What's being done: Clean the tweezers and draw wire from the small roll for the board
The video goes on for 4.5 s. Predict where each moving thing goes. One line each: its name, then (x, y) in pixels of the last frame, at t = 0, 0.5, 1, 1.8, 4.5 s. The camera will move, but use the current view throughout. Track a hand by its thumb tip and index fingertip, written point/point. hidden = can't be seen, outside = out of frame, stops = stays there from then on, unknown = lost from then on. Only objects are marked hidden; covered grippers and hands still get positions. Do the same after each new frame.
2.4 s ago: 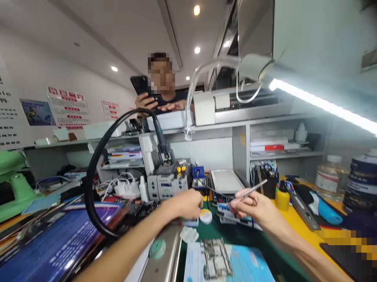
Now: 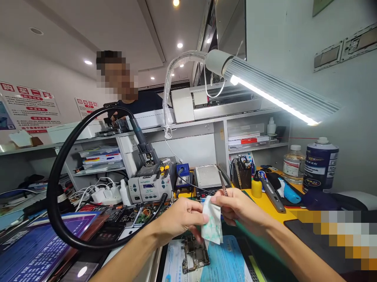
metal tweezers: (223, 184) (216, 187) (219, 188) (225, 190) (223, 212)
small white cleaning cloth: (211, 221) (200, 208) (196, 209) (187, 212) (180, 212)
left hand: (214, 218)/(212, 226) (203, 197)/(205, 207) (191, 192)/(193, 203) (185, 204)/(181, 204) (134, 261)/(142, 258)
right hand: (207, 195)/(220, 208) (205, 189)/(214, 211) (206, 202)/(206, 202) (213, 183)/(213, 199) (210, 210)/(212, 227)

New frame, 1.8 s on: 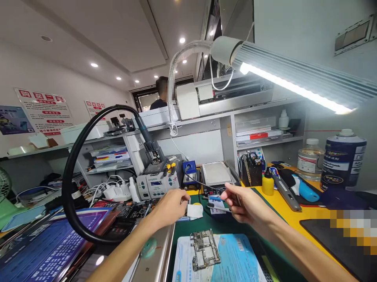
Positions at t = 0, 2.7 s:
metal tweezers: (235, 188) (234, 211)
left hand: (193, 202)/(189, 202) (145, 257)/(152, 253)
right hand: (222, 181)/(223, 197) (219, 208)/(222, 226)

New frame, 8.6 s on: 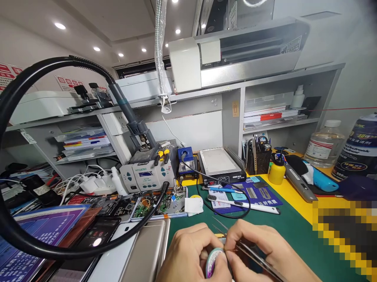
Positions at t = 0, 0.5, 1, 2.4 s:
metal tweezers: (256, 256) (266, 255) (269, 249) (263, 238)
small green wire roll: (215, 262) (209, 258) (210, 243) (208, 242)
left hand: (220, 261)/(223, 266) (217, 259)/(227, 262) (220, 242)/(225, 237) (213, 238)/(224, 229)
right hand: (228, 258)/(233, 260) (220, 252)/(229, 253) (221, 244)/(228, 256) (220, 244)/(225, 251)

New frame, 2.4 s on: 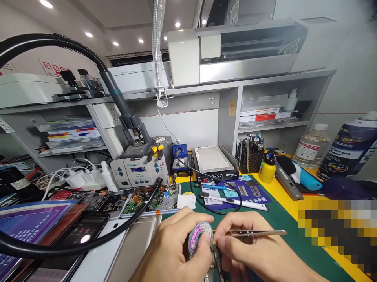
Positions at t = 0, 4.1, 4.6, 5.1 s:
metal tweezers: (253, 233) (250, 254) (250, 254) (258, 246)
small green wire roll: (200, 238) hidden hidden (182, 231)
right hand: (212, 240)/(215, 246) (212, 244)/(205, 242) (211, 245)/(204, 241) (214, 228)/(212, 236)

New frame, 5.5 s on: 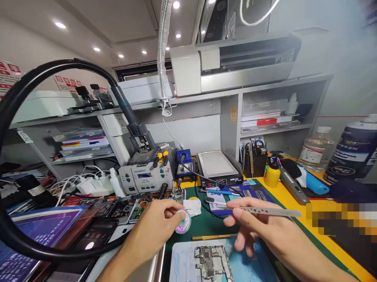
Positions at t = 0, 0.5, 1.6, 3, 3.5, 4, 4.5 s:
metal tweezers: (262, 211) (259, 199) (253, 199) (256, 197) (246, 206) stops
small green wire roll: (182, 222) (180, 228) (180, 227) (178, 228) (178, 226) (175, 217) (177, 230)
left hand: (186, 212)/(185, 214) (183, 217)/(178, 223) (186, 212)/(184, 220) (183, 215)/(178, 222) (184, 219)/(179, 221) (181, 216)/(177, 217) (179, 233)/(178, 227)
right hand: (232, 206)/(226, 206) (232, 199)/(239, 216) (231, 193)/(229, 206) (231, 197)/(236, 213) (229, 202)/(235, 218) (228, 204)/(235, 222) (226, 204)/(233, 220)

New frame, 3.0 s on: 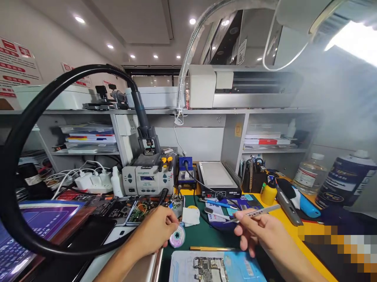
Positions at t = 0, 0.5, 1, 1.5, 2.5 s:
metal tweezers: (257, 213) (247, 221) (246, 223) (245, 221) (244, 227)
small green wire roll: (177, 236) (178, 233) (175, 224) (176, 237) (191, 245)
left hand: (183, 223)/(177, 229) (184, 227)/(178, 228) (181, 224)/(177, 224) (178, 241)/(177, 235) (190, 255)/(198, 239)
right hand: (233, 210)/(236, 226) (232, 215)/(235, 232) (230, 217)/(235, 235) (229, 217)/(233, 234) (227, 225)/(236, 248)

